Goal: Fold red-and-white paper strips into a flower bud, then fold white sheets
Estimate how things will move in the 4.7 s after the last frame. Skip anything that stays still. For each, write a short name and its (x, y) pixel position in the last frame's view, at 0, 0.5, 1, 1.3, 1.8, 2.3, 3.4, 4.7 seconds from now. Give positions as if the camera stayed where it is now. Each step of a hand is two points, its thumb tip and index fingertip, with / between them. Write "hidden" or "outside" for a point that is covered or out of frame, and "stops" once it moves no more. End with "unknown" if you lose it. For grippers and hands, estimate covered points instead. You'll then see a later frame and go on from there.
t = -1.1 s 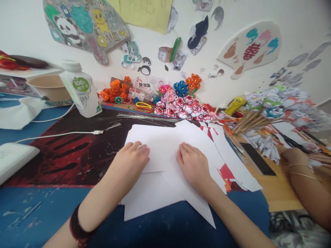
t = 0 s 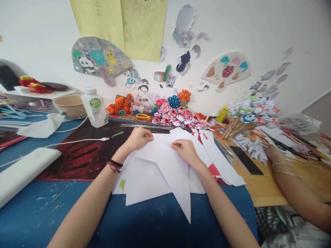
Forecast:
white paper sheet being folded: (164, 153) (163, 152) (162, 158) (162, 159) (163, 156) (166, 150) (173, 168) (157, 148)
left hand: (153, 138)/(151, 139) (153, 142)/(154, 144) (159, 146)/(159, 149) (159, 147)/(159, 149) (157, 147)/(155, 149) (148, 142)/(146, 144) (160, 144)/(160, 149) (136, 129)/(138, 132)
right hand: (172, 145)/(171, 146) (166, 141)/(166, 143) (164, 147)/(163, 148) (164, 147)/(163, 149) (166, 145)/(165, 147) (175, 140)/(174, 141) (166, 149)/(163, 150) (179, 142)/(179, 144)

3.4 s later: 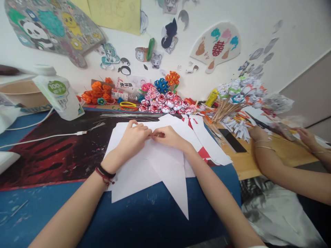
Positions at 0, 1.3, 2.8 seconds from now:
white paper sheet being folded: (163, 157) (144, 138) (150, 124)
left hand: (147, 134)/(148, 139) (117, 119)/(121, 121) (134, 124)/(133, 130)
right hand: (155, 138)/(152, 139) (168, 130)/(168, 132) (167, 123)/(167, 120)

